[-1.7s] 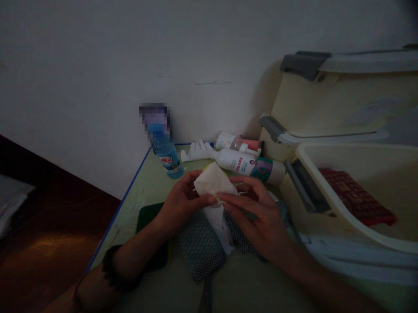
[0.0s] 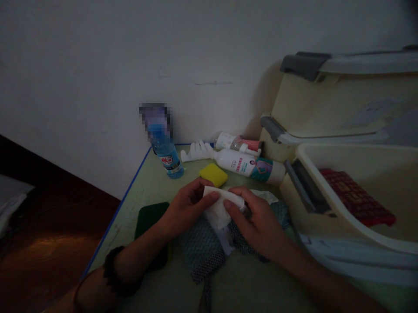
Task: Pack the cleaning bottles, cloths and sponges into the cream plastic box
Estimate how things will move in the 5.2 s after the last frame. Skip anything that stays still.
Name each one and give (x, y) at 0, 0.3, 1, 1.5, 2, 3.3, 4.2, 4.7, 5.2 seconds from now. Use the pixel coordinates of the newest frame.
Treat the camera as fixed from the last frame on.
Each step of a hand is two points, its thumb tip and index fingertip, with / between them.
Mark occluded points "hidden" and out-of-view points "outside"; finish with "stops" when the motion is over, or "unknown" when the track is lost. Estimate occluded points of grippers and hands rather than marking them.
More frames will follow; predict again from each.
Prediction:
white latex glove: (221, 204) (221, 207) (219, 211) (218, 210) (219, 210) (225, 209) (220, 197) (222, 191) (225, 184)
white latex glove: (263, 196) (263, 196) (263, 196) (263, 196) (252, 188) (250, 162) (241, 172) stops
left hand: (220, 194)/(216, 191) (220, 195)/(218, 195) (223, 204)/(222, 205) (222, 204)/(221, 206) (223, 203)/(222, 204) (221, 199)/(222, 202) (214, 187)/(211, 189) (219, 200)/(215, 177) (222, 201)/(209, 175)
right hand: (226, 203)/(224, 199) (225, 204)/(222, 204) (222, 211)/(222, 213) (223, 209)/(224, 206) (223, 208)/(224, 196) (255, 199)/(263, 160) (231, 200)/(227, 193) (230, 195)/(225, 197) (233, 190)/(228, 189)

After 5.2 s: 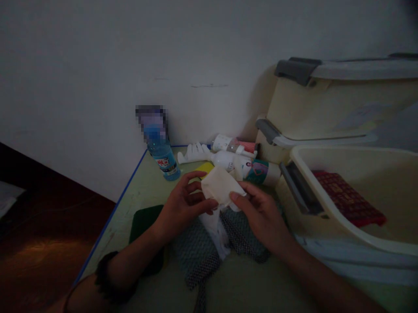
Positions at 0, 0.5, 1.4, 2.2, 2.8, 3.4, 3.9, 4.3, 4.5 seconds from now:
white latex glove: (221, 186) (221, 187) (222, 187) (222, 188) (220, 189) (220, 195) (218, 199) (220, 203) (266, 205)
left hand: (218, 203)/(205, 177) (210, 193)/(199, 187) (212, 194)/(206, 191) (213, 196)/(211, 195) (214, 196)/(202, 184) (217, 197)/(214, 194) (215, 197)/(213, 197) (216, 201)/(213, 202) (231, 209)/(230, 198)
right hand: (229, 193)/(224, 192) (224, 199)/(221, 194) (224, 202)/(221, 194) (225, 201)/(221, 195) (222, 203)/(219, 195) (222, 202)/(220, 200) (223, 203)/(218, 201) (222, 203)/(215, 196) (262, 200)/(249, 191)

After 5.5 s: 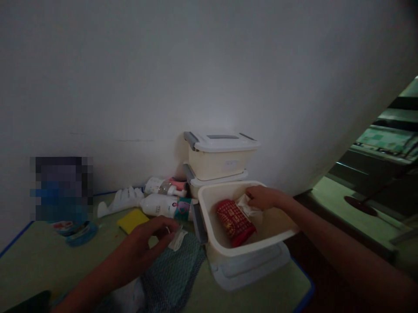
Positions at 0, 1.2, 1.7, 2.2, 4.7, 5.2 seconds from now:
white latex glove: (248, 207) hidden (245, 216) stops
white latex glove: (176, 238) (176, 238) (159, 225) (153, 243) (137, 260) (138, 249)
left hand: (173, 235)/(178, 232) (157, 232)/(163, 228) (113, 245)/(124, 235) (115, 247)/(127, 227) (126, 224)/(120, 231) (133, 212)/(123, 224)
right hand: (242, 203)/(240, 196) (224, 199)/(228, 203) (141, 248)/(147, 246) (134, 237)/(137, 237) unknown

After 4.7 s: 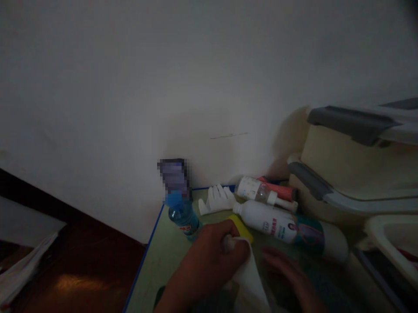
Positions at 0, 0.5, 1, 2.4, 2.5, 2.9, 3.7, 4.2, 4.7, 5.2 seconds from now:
white latex glove: (250, 278) (250, 267) (254, 298) (274, 303) (272, 302) outside (267, 312) outside outside (262, 312)
left hand: (242, 244)/(239, 253) (247, 231)/(239, 244) (240, 232)/(249, 263) (257, 286)/(238, 221) (252, 269)/(240, 233) (265, 277)/(254, 252) (264, 282)/(250, 236) (250, 260)/(247, 254) (251, 268)/(247, 264) (250, 255)/(245, 244)

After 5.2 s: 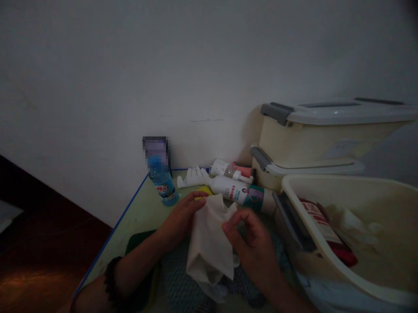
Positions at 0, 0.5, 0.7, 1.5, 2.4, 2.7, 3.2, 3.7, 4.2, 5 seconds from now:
left hand: (207, 200)/(207, 199) (213, 211)/(211, 203) (212, 209)/(210, 212) (212, 209)/(206, 202) (210, 211)/(205, 209) (211, 211)/(203, 209) (207, 203)/(202, 196) (205, 201)/(200, 196) (204, 199)/(199, 196) (207, 204)/(205, 197)
right hand: (225, 222)/(231, 229) (227, 225)/(232, 210) (226, 228)/(231, 202) (223, 216)/(232, 224) (226, 219)/(231, 211) (230, 214)/(231, 215) (232, 215)/(231, 212) (234, 218)/(233, 216) (228, 220)/(230, 222) (235, 213)/(226, 210)

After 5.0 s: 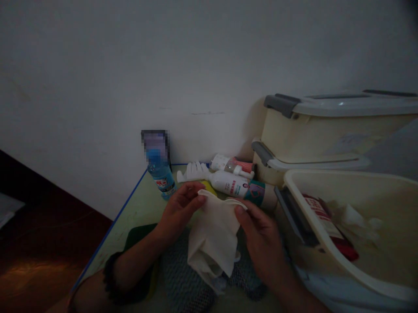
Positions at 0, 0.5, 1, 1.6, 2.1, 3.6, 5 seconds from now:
white latex glove: (214, 233) (212, 229) (226, 228) (220, 218) (216, 211) (193, 171) (200, 179)
left hand: (208, 198)/(205, 191) (210, 195)/(206, 197) (213, 211)/(215, 202) (204, 192)/(199, 176) (207, 208)/(187, 151) (172, 132)/(170, 128) (161, 124)/(159, 116)
right hand: (235, 207)/(226, 204) (226, 210)/(217, 207) (239, 199)/(234, 191) (232, 209)/(244, 183) (235, 205)/(229, 183) (238, 154)/(234, 132) (257, 143)/(247, 127)

